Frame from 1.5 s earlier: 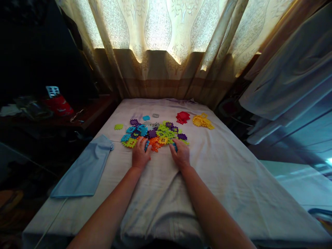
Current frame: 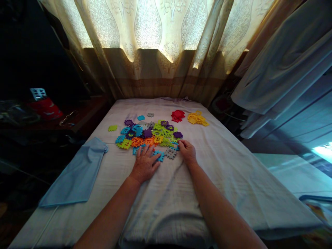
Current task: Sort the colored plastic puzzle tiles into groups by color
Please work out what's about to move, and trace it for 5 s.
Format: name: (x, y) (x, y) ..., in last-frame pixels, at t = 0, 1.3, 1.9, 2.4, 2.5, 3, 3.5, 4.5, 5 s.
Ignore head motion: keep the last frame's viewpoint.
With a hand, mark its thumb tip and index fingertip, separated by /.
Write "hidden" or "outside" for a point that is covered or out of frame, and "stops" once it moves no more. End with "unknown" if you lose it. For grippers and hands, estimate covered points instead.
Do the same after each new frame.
solid purple square tile: (178, 135) (178, 135) (179, 133) (171, 133) (167, 135) (182, 131) (189, 134) (188, 133) (186, 132)
left hand: (159, 163)/(161, 155) (128, 133)/(126, 131) (131, 140)/(129, 136) (132, 142)/(131, 138) (132, 142)/(131, 138) stops
right hand: (179, 142)/(176, 142) (182, 139)/(182, 136) (179, 135)/(180, 134) (171, 137)/(172, 133) (168, 138)/(169, 134) (182, 135)/(184, 131) (190, 138)/(191, 136) (190, 139)/(189, 137) (185, 136)/(183, 132)

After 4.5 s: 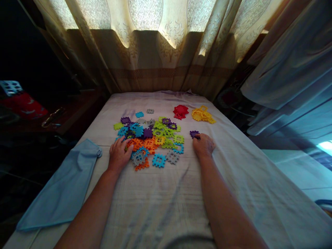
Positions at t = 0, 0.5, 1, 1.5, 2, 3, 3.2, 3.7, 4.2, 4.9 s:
purple cutout tile: (172, 126) (172, 126) (173, 126) (172, 127) (195, 131) (197, 133) (198, 133) (204, 131) (204, 131) hidden
purple window tile: (166, 121) (166, 121) (166, 121) (168, 122) (186, 126) (185, 128) (185, 128) (185, 128) (185, 131) (195, 127)
right hand: (196, 139)/(194, 136) (189, 136)/(187, 131) (176, 130)/(173, 124) (174, 131)/(173, 128) (191, 130)/(192, 129) (197, 134)/(200, 130) (195, 136)/(198, 130) (187, 135)/(186, 128) (185, 136)/(185, 134) (193, 132)/(193, 132)

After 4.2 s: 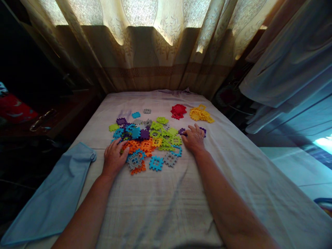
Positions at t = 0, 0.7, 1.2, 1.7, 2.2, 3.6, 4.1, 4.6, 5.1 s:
purple window tile: (183, 131) (194, 128) (199, 131) (199, 131) (199, 131) hidden hidden hidden hidden
purple triangular tile: hidden hidden hidden hidden hidden (180, 126) (194, 128) (196, 131) (196, 131)
right hand: (183, 136)/(183, 135) (192, 133)/(192, 132) (182, 135)/(178, 130) (174, 137)/(172, 133) (172, 141)/(166, 139) (187, 128)/(185, 127) (200, 129)/(199, 129) (172, 131)/(172, 129) (162, 135)/(161, 132)

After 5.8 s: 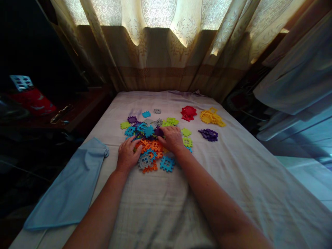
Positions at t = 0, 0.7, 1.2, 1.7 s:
solid purple square tile: (159, 131) (205, 135) (207, 136) (209, 137)
left hand: (140, 146)/(140, 141) (140, 146)/(140, 141) (140, 145)/(140, 142) (153, 156)/(151, 145)
right hand: (159, 137)/(159, 129) (204, 139)/(206, 135) (197, 138)/(195, 135) (161, 168)/(160, 149)

